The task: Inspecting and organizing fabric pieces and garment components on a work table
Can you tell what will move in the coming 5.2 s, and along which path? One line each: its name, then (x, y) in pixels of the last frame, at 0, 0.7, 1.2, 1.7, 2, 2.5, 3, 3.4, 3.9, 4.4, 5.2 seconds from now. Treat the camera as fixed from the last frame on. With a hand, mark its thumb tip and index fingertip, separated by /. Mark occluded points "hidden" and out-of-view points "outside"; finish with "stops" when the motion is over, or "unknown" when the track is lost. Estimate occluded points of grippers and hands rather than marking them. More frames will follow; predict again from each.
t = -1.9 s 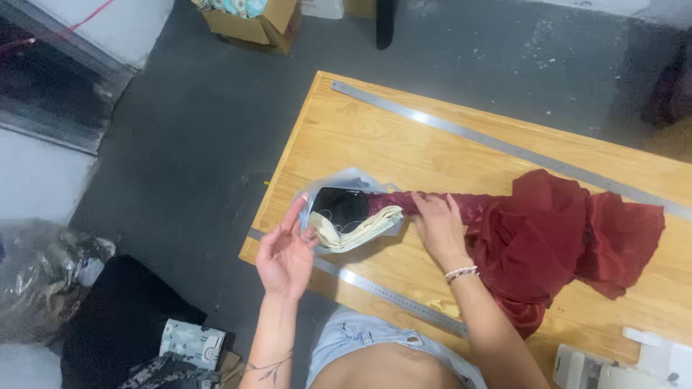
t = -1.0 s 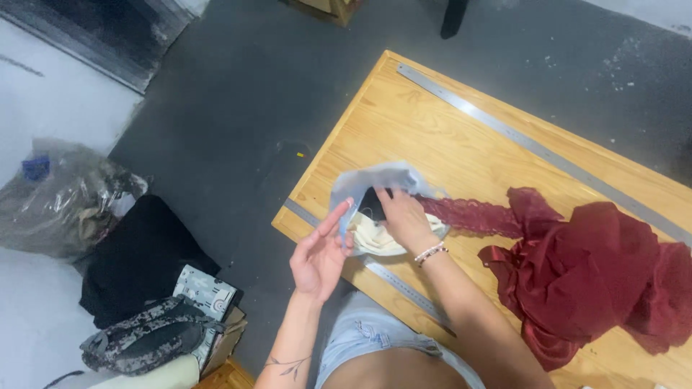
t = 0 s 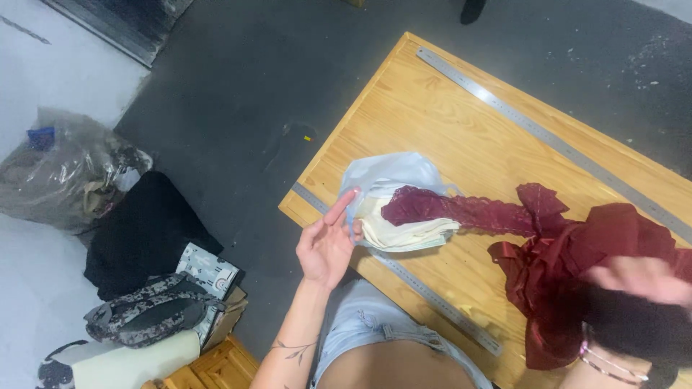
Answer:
pale blue plastic bag: (391, 189) (391, 193) (380, 195) (387, 193) (386, 188) (374, 199) (387, 207) (393, 223) (396, 204) (409, 225) (398, 200)
black garment with white stripes: (633, 324) (462, 292) stops
folded cream fabric: (400, 232) (408, 232) (413, 208) (608, 117) (509, 178) (502, 182) stops
tangled white elastic ribbon: hidden hidden hidden (365, 206) (365, 206) (365, 206) (368, 209) (411, 207) (662, 302) outside outside
white elastic roll: hidden hidden hidden hidden hidden hidden hidden hidden (445, 237) (445, 237) (558, 308)
left hand: (321, 219)/(352, 192) (318, 232)/(352, 201) (301, 218)/(328, 188) (303, 219)/(335, 189) (299, 218)/(330, 184) (291, 228)/(324, 194) (302, 208)/(335, 181) (328, 180)/(357, 161) (386, 173)/(414, 163) (430, 195)/(440, 189) (416, 263)/(439, 247)
right hand: (581, 260)/(582, 258) (363, 254)/(371, 221) (433, 220)/(438, 198) (635, 176)/(638, 171) (461, 190)/(459, 181) (376, 213)/(371, 201) (387, 211)/(390, 205) (422, 229)/(419, 194) (557, 271)/(546, 244) outside outside

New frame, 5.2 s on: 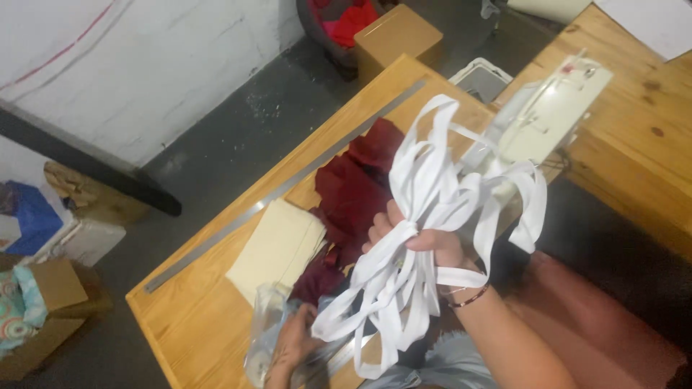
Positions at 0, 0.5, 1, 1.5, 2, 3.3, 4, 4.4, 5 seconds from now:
pale blue plastic bag: (270, 335) (270, 335) (270, 335) (270, 335) (270, 335) (270, 335) (299, 344) (309, 331) (317, 328)
tangled white elastic ribbon: (422, 232) (653, 72) outside outside outside hidden hidden hidden hidden
white elastic roll: (298, 292) (329, 253) outside (642, 90) (634, 90) stops
left hand: (325, 345)/(315, 317) (339, 264)/(317, 244) (676, 11)/outside (636, 89)/(643, 70) outside (517, 204)/(514, 196) (283, 384)/(270, 379) (287, 388)/outside (291, 378)/(270, 351)
right hand: (409, 245)/(409, 232) (558, 128)/(548, 136) outside outside outside unknown

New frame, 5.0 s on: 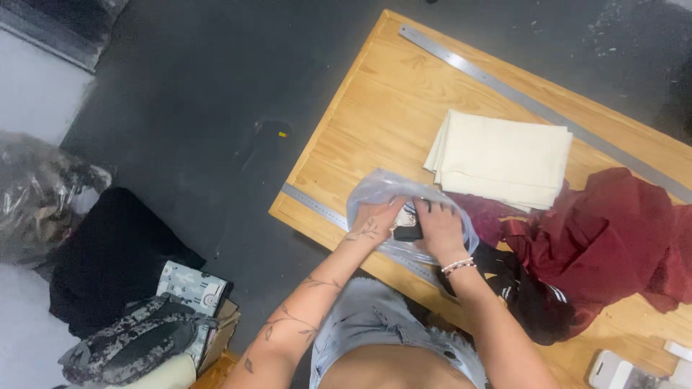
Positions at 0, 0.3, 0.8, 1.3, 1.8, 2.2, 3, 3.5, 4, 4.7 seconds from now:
pale blue plastic bag: (411, 216) (412, 221) (411, 224) (407, 225) (408, 229) (431, 234) (543, 314) hidden hidden outside
thin metal rod tool: hidden hidden hidden hidden hidden (520, 256) (569, 314) outside hidden outside
left hand: (389, 224)/(408, 195) (393, 224)/(400, 191) (396, 215)/(404, 188) (383, 241)/(392, 229) (381, 214)/(382, 191) (382, 207)/(381, 185) (437, 238)/(445, 250) outside outside outside
right hand: (414, 245)/(417, 197) (430, 235)/(426, 210) (427, 234)/(418, 224) (409, 198)/(404, 194) (414, 218)/(411, 218) (507, 247)/(516, 260) (553, 298)/(550, 318) unknown

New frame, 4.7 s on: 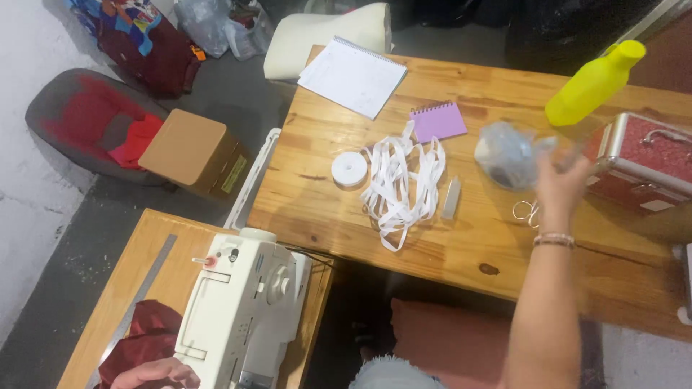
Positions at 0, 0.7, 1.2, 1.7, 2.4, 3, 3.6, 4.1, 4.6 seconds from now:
large dark red satin fabric: (135, 359) (135, 359) (135, 359) (135, 359) (135, 359) (135, 359) (135, 359) outside outside
left hand: (162, 374)/(181, 369) outside outside outside outside outside outside outside outside
right hand: (542, 152)/(563, 154) (471, 220)/(487, 223) outside/(316, 379) outside outside outside outside outside outside

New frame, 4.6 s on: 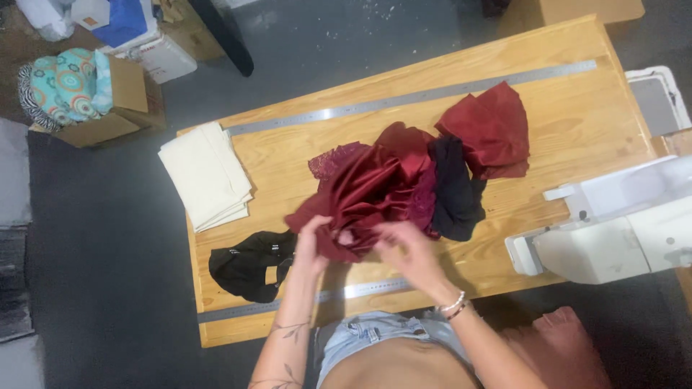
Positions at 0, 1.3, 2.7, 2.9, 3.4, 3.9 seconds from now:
large dark red satin fabric: (368, 194) (326, 206) stops
black bikini top with metal rings: (456, 192) (378, 256) (380, 265) (372, 258) (382, 263) (363, 270)
left hand: (333, 218)/(334, 218) (383, 251)/(386, 237) (394, 255)/(389, 237) (381, 272)/(381, 244) (350, 261)/(353, 244) (295, 244)/(329, 236)
right hand: (380, 247)/(378, 227) (409, 270)/(403, 244) (405, 289)/(399, 284) (402, 296)/(394, 284) (444, 248)/(437, 234) (464, 241)/(453, 234)

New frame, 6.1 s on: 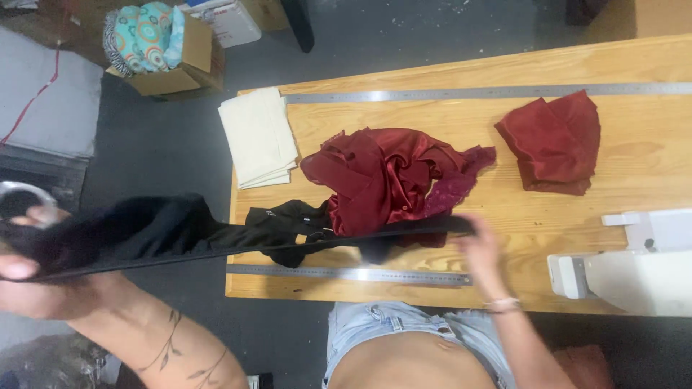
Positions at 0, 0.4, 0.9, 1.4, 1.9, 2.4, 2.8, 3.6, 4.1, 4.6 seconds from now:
black bikini top with metal rings: (205, 238) (399, 233) (446, 243) (447, 254) (441, 261) (438, 257) (436, 254) (448, 260) (464, 256) (469, 255)
left hand: (7, 251)/(10, 253) (263, 258)/(277, 263) (393, 256)/(406, 253) (429, 264)/(435, 262) (432, 268)/(436, 271) (436, 284)/(438, 265) (433, 264)/(429, 264) (446, 269)/(442, 266) (464, 265)/(455, 257) (471, 257)/(471, 242)
right hand: (459, 240)/(455, 217) (548, 239)/(547, 227) (488, 243)/(481, 237) (449, 265)/(454, 254) (444, 269)/(445, 263) (444, 273)/(444, 260) (423, 287)/(445, 269) (464, 279)/(478, 302) (464, 282)/(471, 283) (473, 273)/(472, 269)

